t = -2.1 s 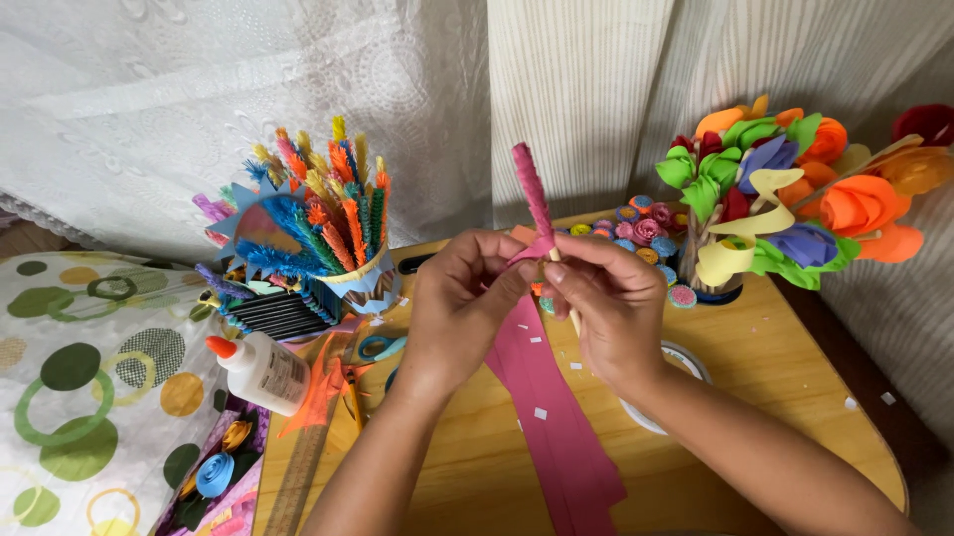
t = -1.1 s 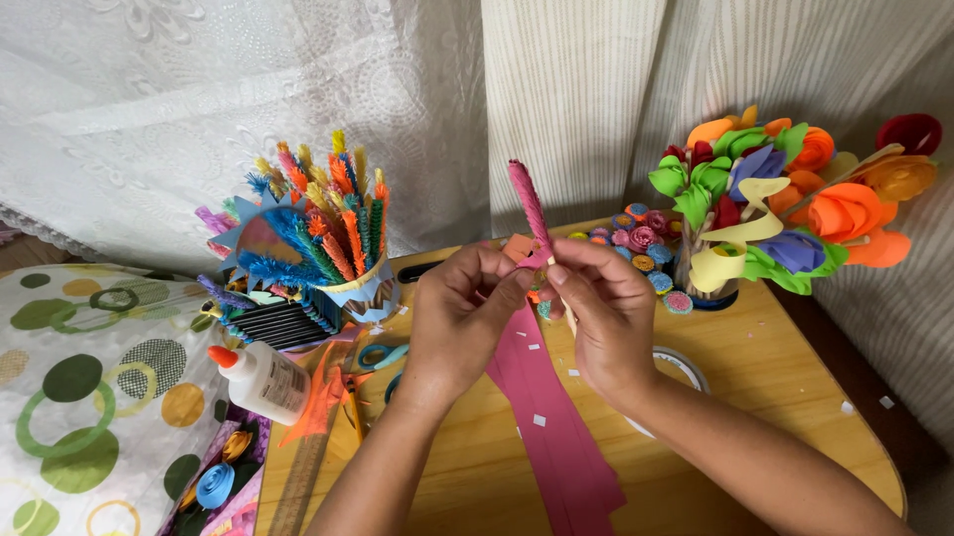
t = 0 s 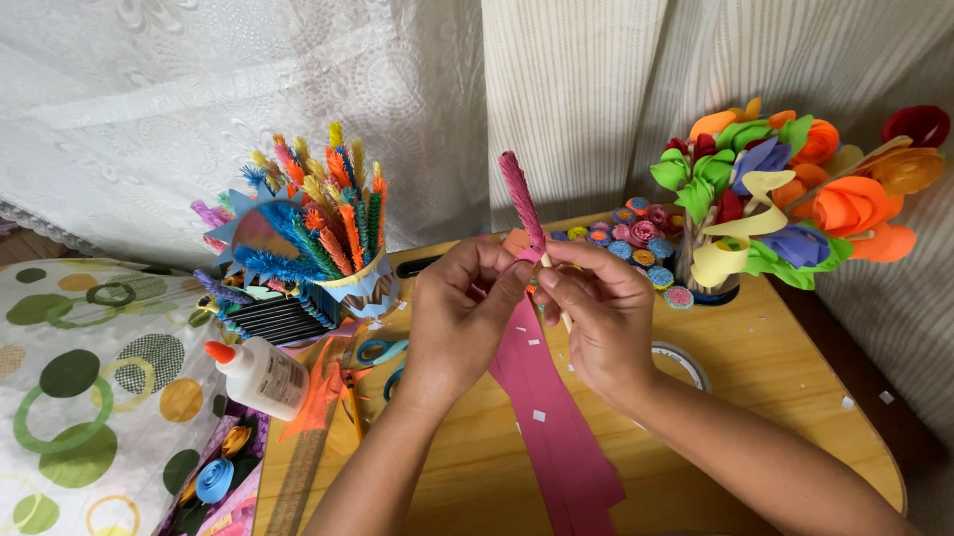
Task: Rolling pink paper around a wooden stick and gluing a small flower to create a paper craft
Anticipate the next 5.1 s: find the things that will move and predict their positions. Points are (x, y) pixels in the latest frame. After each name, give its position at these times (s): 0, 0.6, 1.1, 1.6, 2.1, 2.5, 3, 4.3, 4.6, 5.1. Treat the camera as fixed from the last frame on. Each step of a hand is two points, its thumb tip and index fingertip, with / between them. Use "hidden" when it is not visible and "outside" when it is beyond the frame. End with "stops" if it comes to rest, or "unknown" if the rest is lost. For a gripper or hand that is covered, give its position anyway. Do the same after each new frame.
left hand: (545, 266)/(537, 280) (552, 270)/(546, 283) (549, 269)/(543, 283) (553, 267)/(549, 275) (519, 262)/(507, 242) (522, 263)/(498, 239) (527, 263)/(499, 243) (527, 262)/(499, 249) (523, 259)/(502, 252) (530, 264)/(504, 253)

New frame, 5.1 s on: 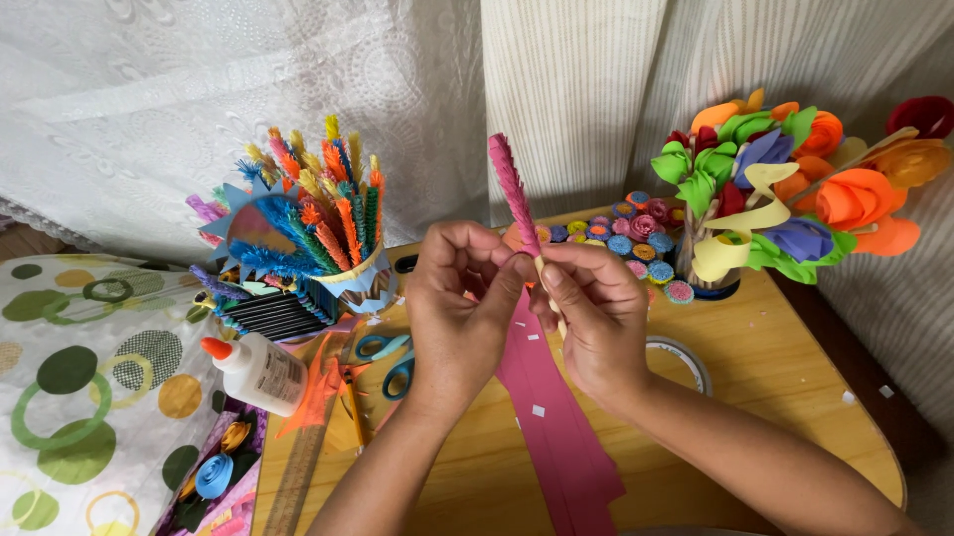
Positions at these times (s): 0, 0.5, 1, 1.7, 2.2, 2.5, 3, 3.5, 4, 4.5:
left hand: (529, 259)/(503, 248) (534, 260)/(507, 248) (527, 258)/(498, 228) (530, 263)/(501, 238) (520, 261)/(493, 236) (525, 261)/(496, 235) (525, 260)/(496, 236) (535, 264)/(508, 237) (528, 266)/(500, 237) (480, 240)/(462, 218)
right hand: (548, 270)/(547, 251) (536, 283)/(538, 253) (549, 273)/(546, 243) (546, 272)/(543, 242) (538, 281)/(540, 248) (538, 277)/(535, 246) (541, 278)/(535, 245) (540, 277)/(533, 247) (528, 287)/(531, 256) (534, 276)/(530, 247)

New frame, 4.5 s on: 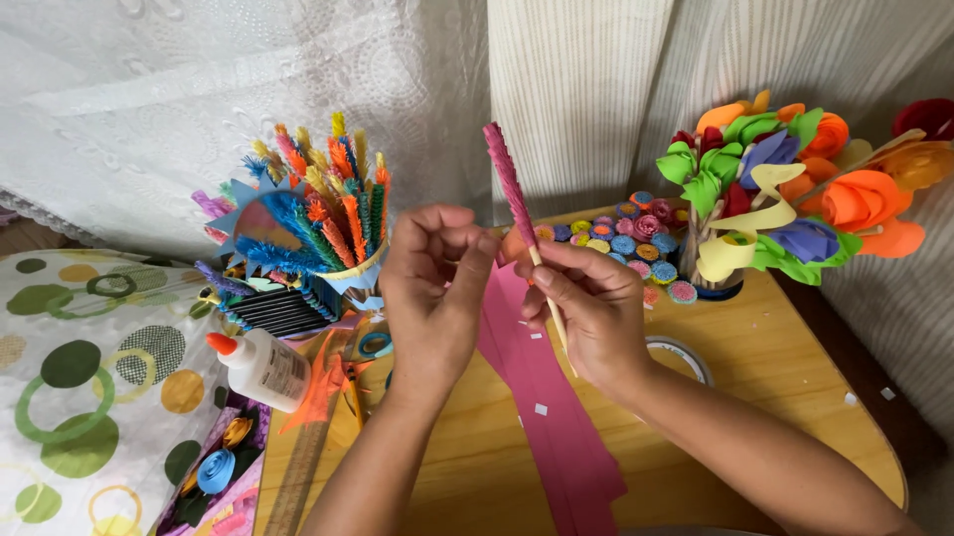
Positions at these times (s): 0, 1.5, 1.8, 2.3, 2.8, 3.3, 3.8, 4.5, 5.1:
wooden stick wrapped in pink paper: (534, 249) (495, 290) (495, 291) (492, 297) (494, 296) (510, 274) (523, 271) stops
white glue bottle with orange cap: (264, 368) (252, 373) (254, 373) (251, 369) (288, 368) (346, 201) (363, 191) (385, 192) (390, 194)
left hand: (487, 238)/(469, 216) (301, 380)/(295, 362) (304, 386)/(299, 374) (236, 407)/(288, 347) (307, 362)/(327, 327) (362, 183)/(380, 167) (405, 192)/(378, 168) (429, 201)/(401, 171) (440, 212)/(418, 191)
right hand: (539, 275)/(536, 245) (503, 300)/(492, 273) (503, 301)/(493, 276) (498, 308)/(488, 283) (499, 304)/(488, 279) (515, 287)/(509, 261) (530, 287)/(521, 257) (533, 291)/(528, 258) (535, 292)/(534, 262)

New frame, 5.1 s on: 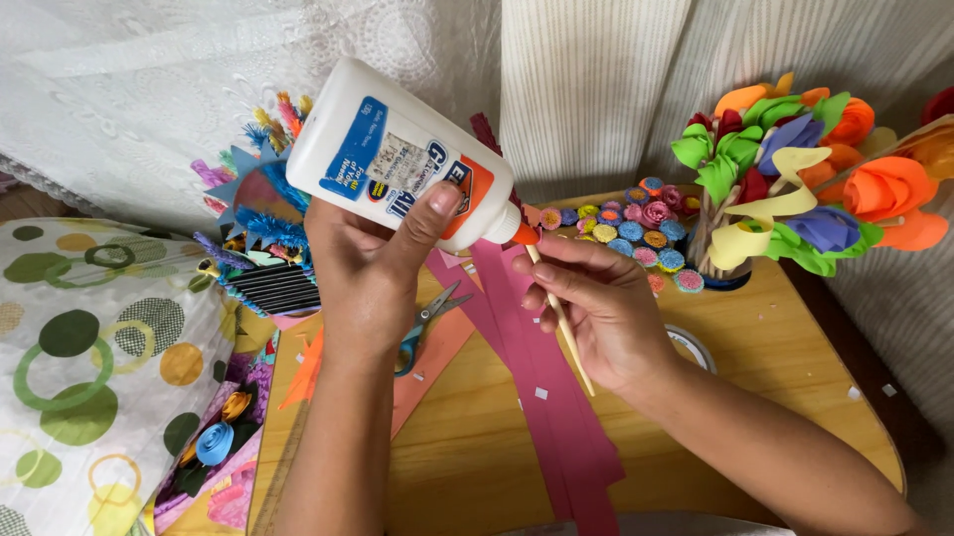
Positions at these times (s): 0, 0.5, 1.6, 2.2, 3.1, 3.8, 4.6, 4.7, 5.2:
wooden stick wrapped in pink paper: (534, 253) (536, 256) (529, 251) (521, 255) (529, 250) (512, 270) (505, 278) (504, 276) (510, 265)
white glue bottle with orange cap: (400, 159) (408, 163) (323, 166) (333, 308) (426, 270) (288, 327) (261, 341) stops
left hand: (450, 185)/(428, 162) (457, 193)/(441, 180) (386, 189)/(366, 188) (341, 293)/(364, 290) (393, 263)/(422, 268) (284, 349)/(318, 311) (274, 345)/(293, 330) (280, 350)/(301, 331) (445, 387)/(452, 377)
right hand: (542, 275)/(542, 245) (544, 276)/(544, 246) (540, 267)/(534, 234) (528, 269)/(521, 243) (535, 258)/(528, 234) (518, 277)/(510, 256) (512, 286)/(500, 269) (512, 287)/(500, 269) (520, 279)/(507, 255)

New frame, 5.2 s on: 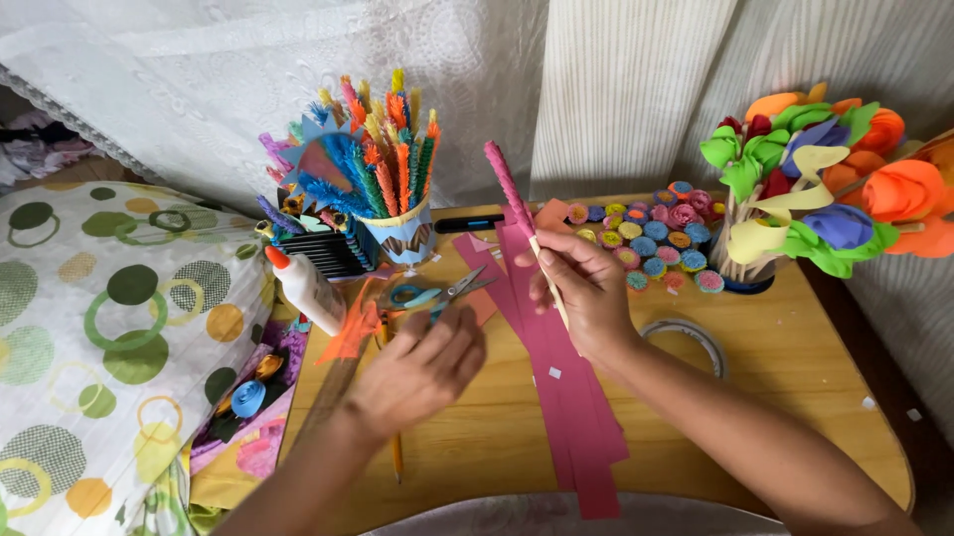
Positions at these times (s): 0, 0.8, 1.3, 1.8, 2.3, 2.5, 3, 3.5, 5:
left hand: (467, 345)/(473, 338) (569, 333)/(572, 354) (562, 336)/(567, 352) (558, 335)/(563, 357) (556, 338)/(565, 354) (556, 338)/(564, 355) (553, 337)/(566, 348) (554, 334)/(572, 349) (554, 337)/(562, 349)
right hand: (543, 255)/(533, 234) (552, 255)/(540, 237) (537, 277)/(535, 240) (532, 279)/(531, 247) stops

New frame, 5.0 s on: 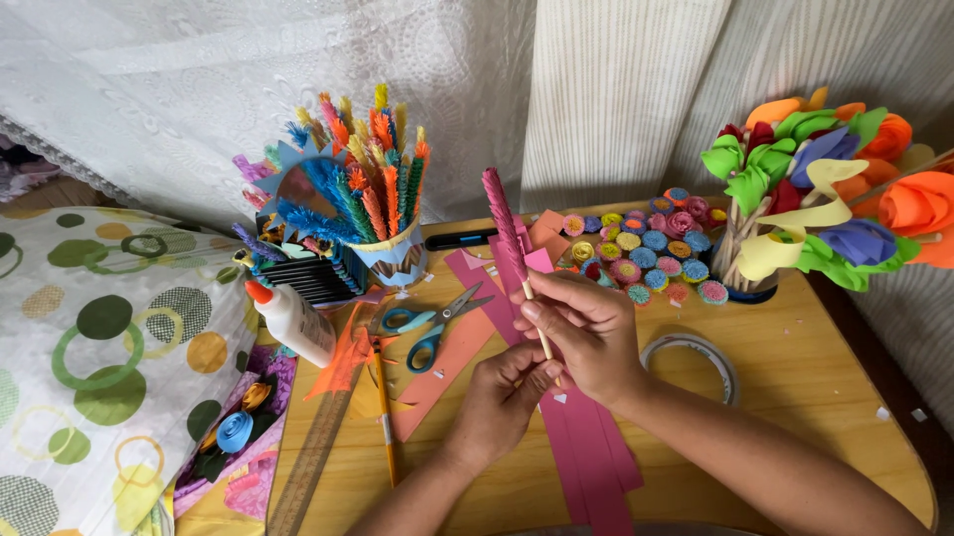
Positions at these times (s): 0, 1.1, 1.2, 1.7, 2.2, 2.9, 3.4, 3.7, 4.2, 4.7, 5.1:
small pink and yellow paper flower: hidden hidden hidden hidden hidden hidden hidden hidden (605, 297) (594, 291) (546, 272)
left hand: (558, 364)/(567, 376) (556, 361)/(569, 376) (556, 362)/(574, 374) (554, 360)/(570, 367) (554, 361)/(564, 375) (555, 361)/(557, 376) (553, 356)/(554, 353) (540, 347)/(542, 361) (544, 353)/(539, 365) (546, 353)/(540, 367) (541, 353)/(532, 369)
right hand: (531, 309)/(527, 274) (526, 311)/(522, 274) (522, 311)/(518, 272) (527, 306)/(522, 271) (530, 305)/(524, 270) (535, 291)/(527, 260) (533, 284)/(523, 261) (540, 279)/(522, 249) (604, 300)/(604, 295) (601, 295)/(608, 294) (559, 277)/(555, 265)

